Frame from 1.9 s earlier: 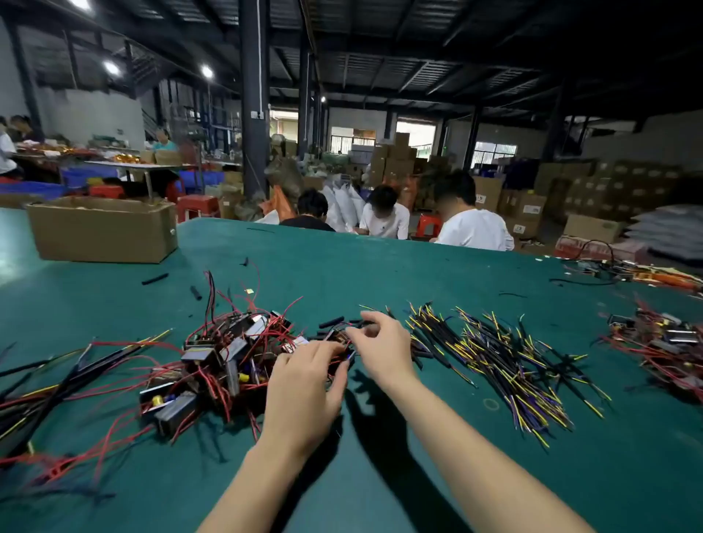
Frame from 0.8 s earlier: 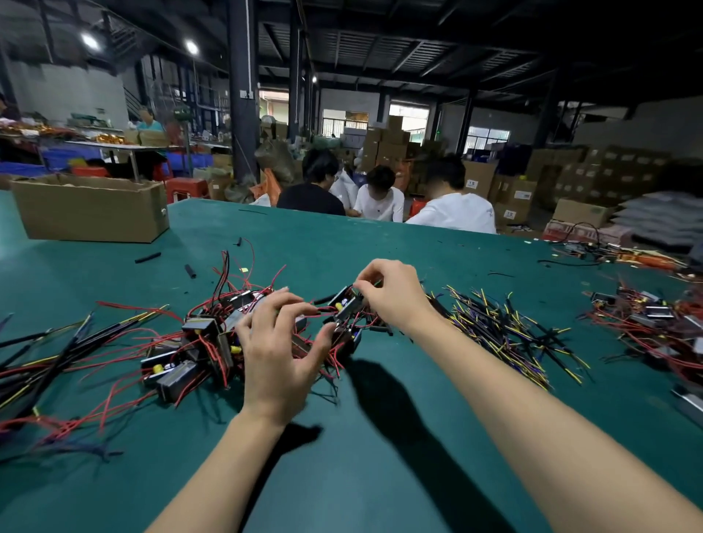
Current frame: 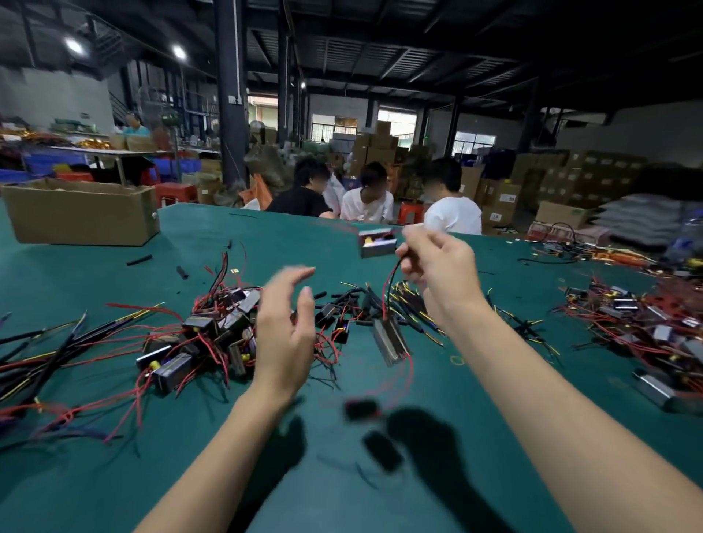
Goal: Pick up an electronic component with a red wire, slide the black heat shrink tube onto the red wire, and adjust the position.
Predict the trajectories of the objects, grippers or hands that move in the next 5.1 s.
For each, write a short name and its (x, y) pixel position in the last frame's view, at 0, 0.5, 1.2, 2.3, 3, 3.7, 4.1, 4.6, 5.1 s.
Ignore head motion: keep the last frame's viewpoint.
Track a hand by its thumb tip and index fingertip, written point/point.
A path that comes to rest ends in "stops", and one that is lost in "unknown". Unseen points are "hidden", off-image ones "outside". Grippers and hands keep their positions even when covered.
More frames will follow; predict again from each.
pair of wired electronic modules with red leads: (387, 327) (370, 422) (366, 422) (406, 425) (407, 441) (403, 432) (395, 428) stops
left hand: (308, 286)/(313, 272) (378, 358)/(390, 346) (381, 343)/(379, 359) (380, 333)/(383, 344) (375, 335)/(378, 339) (376, 331)/(382, 337) (372, 328)/(376, 327) (373, 339)/(382, 338) (385, 351)/(386, 343)
right hand: (402, 232)/(403, 238) (386, 341)/(372, 341) (388, 349)/(378, 345) (396, 340)/(387, 338) (382, 346)/(385, 353) (400, 348)/(392, 346) (395, 342)/(389, 338) (384, 344)/(388, 344) (389, 344)/(383, 345)

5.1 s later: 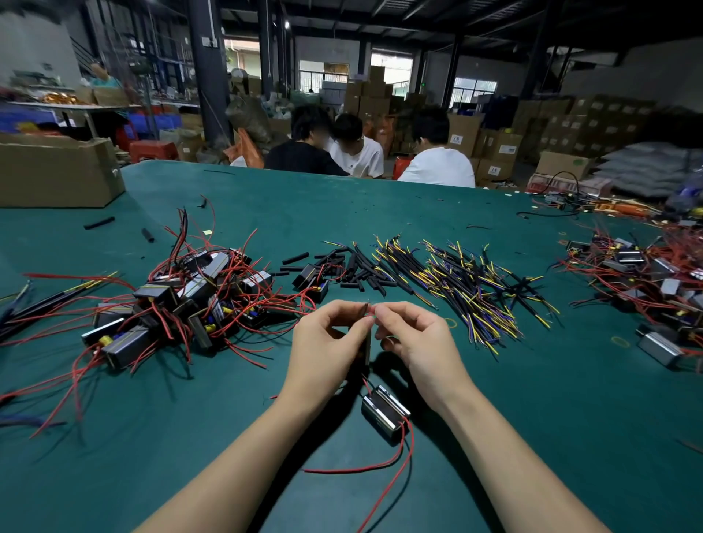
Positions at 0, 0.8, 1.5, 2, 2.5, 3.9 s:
pair of wired electronic modules with red leads: (381, 404) (381, 410) (381, 411) (379, 411) (377, 410) (366, 398)
left hand: (370, 318)/(372, 309) (366, 319)/(364, 328) (367, 325)/(362, 330) (365, 327)/(366, 327) (363, 320)/(365, 327) (357, 315)/(360, 319)
right hand: (374, 310)/(368, 312) (376, 314)/(371, 319) (378, 318)/(371, 319) (378, 326)/(382, 332) (374, 323)/(372, 326) (363, 309)/(365, 320)

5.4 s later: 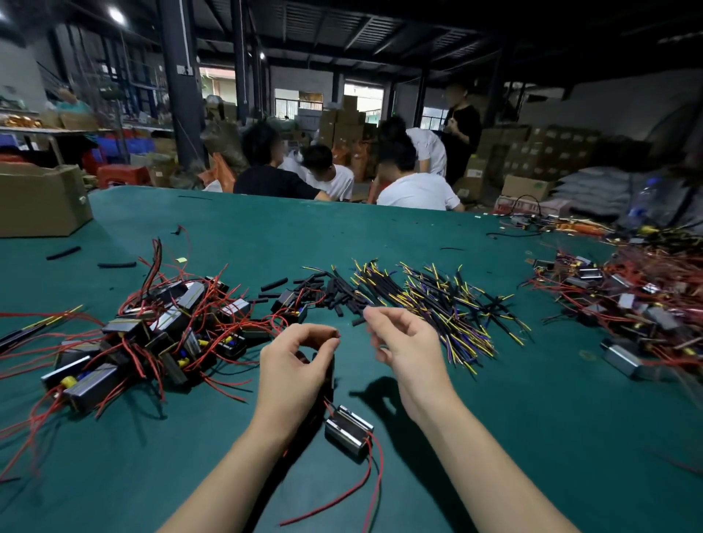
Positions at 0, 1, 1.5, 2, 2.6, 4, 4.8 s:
black heat shrink tube: (358, 321) (359, 331) (359, 330) (359, 330) (359, 332) (358, 344) (349, 346)
left hand: (336, 342)/(341, 336) (342, 344)/(343, 342) (345, 344)/(345, 342) (346, 344)/(347, 342) (347, 345)/(348, 344) (351, 360)/(336, 342) (349, 358)/(335, 347)
right hand: (364, 312)/(365, 316) (366, 321)/(367, 327) (367, 323)/(366, 326) (367, 323)/(370, 327) (366, 326)/(367, 328) (366, 335)/(364, 334) (355, 341)/(357, 332)

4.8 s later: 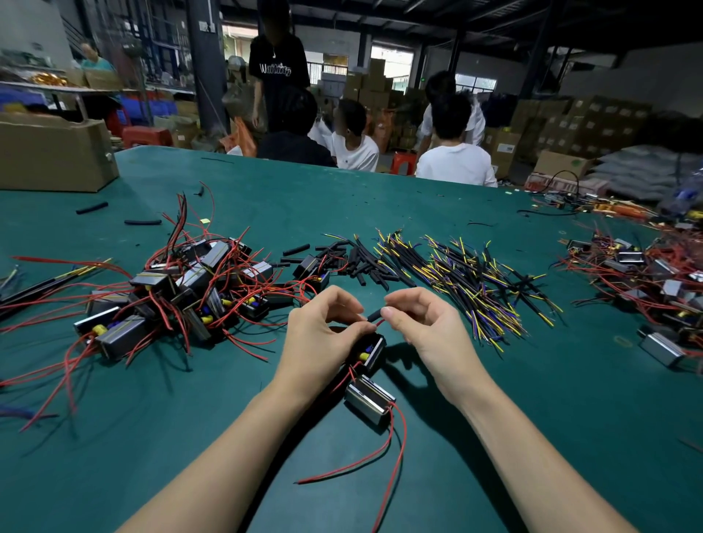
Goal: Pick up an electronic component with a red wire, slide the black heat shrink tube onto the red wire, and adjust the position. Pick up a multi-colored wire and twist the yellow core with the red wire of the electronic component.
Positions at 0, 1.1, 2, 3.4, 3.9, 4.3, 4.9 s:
black heat shrink tube: (375, 315) (378, 315) (367, 319) (354, 311) (355, 310) (355, 308) (357, 315)
black heat shrink tube: hidden hidden hidden (390, 301) (384, 304) (373, 312) (371, 317)
left hand: (374, 327)/(361, 315) (375, 325)/(377, 327) (375, 326)/(375, 333) (364, 314)/(362, 321) (365, 314)/(366, 318) (367, 319)/(365, 315) (365, 323)/(357, 327)
right hand: (381, 311)/(383, 301) (384, 307)/(382, 313) (379, 294)/(373, 303) (400, 297)/(398, 291) (393, 301)/(389, 294) (380, 309)/(378, 302) (383, 307)/(380, 312)

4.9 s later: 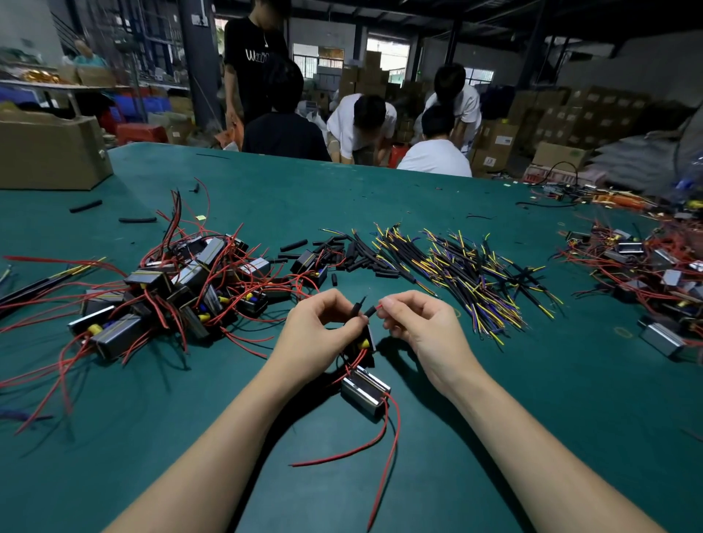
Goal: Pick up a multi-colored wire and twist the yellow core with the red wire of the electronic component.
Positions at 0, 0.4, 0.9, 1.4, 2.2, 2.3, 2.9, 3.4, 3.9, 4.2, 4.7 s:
black heat shrink tube: (356, 310) (357, 308) (355, 311) (351, 307) (353, 306) (352, 307) hidden hidden (333, 311) (332, 310) (343, 315)
black-sheathed wire with yellow and purple cores: hidden hidden hidden hidden (412, 273) (413, 284) (421, 318) (428, 331) (418, 341) (413, 334) (421, 342)
left hand: (364, 318)/(356, 322) (369, 312)/(368, 317) (365, 313)/(364, 323) (359, 309)/(358, 320) (362, 305)/(362, 314) (362, 304)/(363, 314) (362, 307)/(365, 308) (365, 307)/(364, 304) (357, 300)/(350, 318) (357, 295)/(351, 319) (370, 315)/(364, 327)
right hand: (382, 301)/(379, 307) (374, 303)/(371, 310) (375, 312)/(381, 325) (399, 279)/(399, 285) (444, 295)/(440, 306) (450, 308)/(448, 319) (389, 297)/(393, 295) (388, 316)/(388, 317) (376, 323)/(377, 326) (379, 319)/(379, 320) (385, 314)/(377, 311)

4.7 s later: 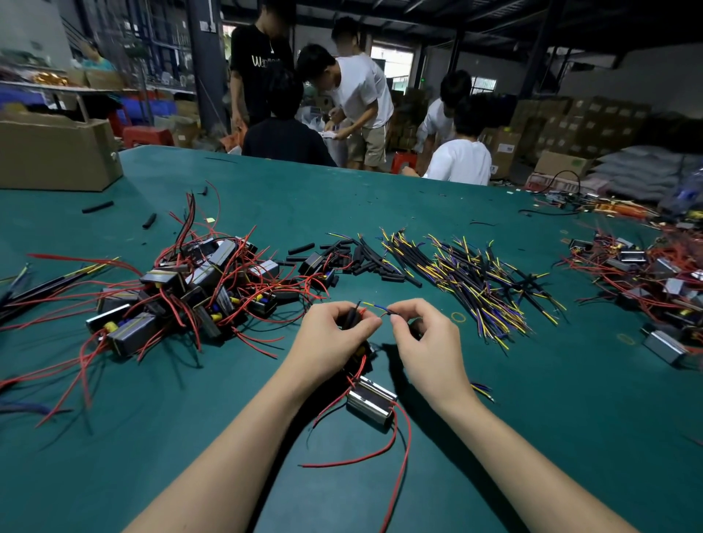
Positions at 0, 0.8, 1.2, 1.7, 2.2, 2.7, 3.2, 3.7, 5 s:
black-sheathed wire with yellow and purple cores: (428, 344) (439, 347) (438, 351) (440, 359) (446, 358) (443, 360) (440, 354) (439, 356) (449, 338)
left hand: (378, 317)/(372, 328) (379, 313)/(379, 323) (382, 305)/(376, 300) (374, 305)/(376, 311) (363, 303)/(363, 304) (371, 311)/(373, 317) (375, 312)/(389, 323) (372, 314)/(383, 331) (382, 320)/(361, 339)
right hand: (393, 316)/(385, 313) (399, 301)/(395, 309) (390, 309)/(389, 316) (383, 317)/(380, 322) (394, 326)/(393, 330) (385, 330)/(384, 333) (388, 318)/(384, 325) (382, 321)/(383, 329) (393, 318)/(394, 329)

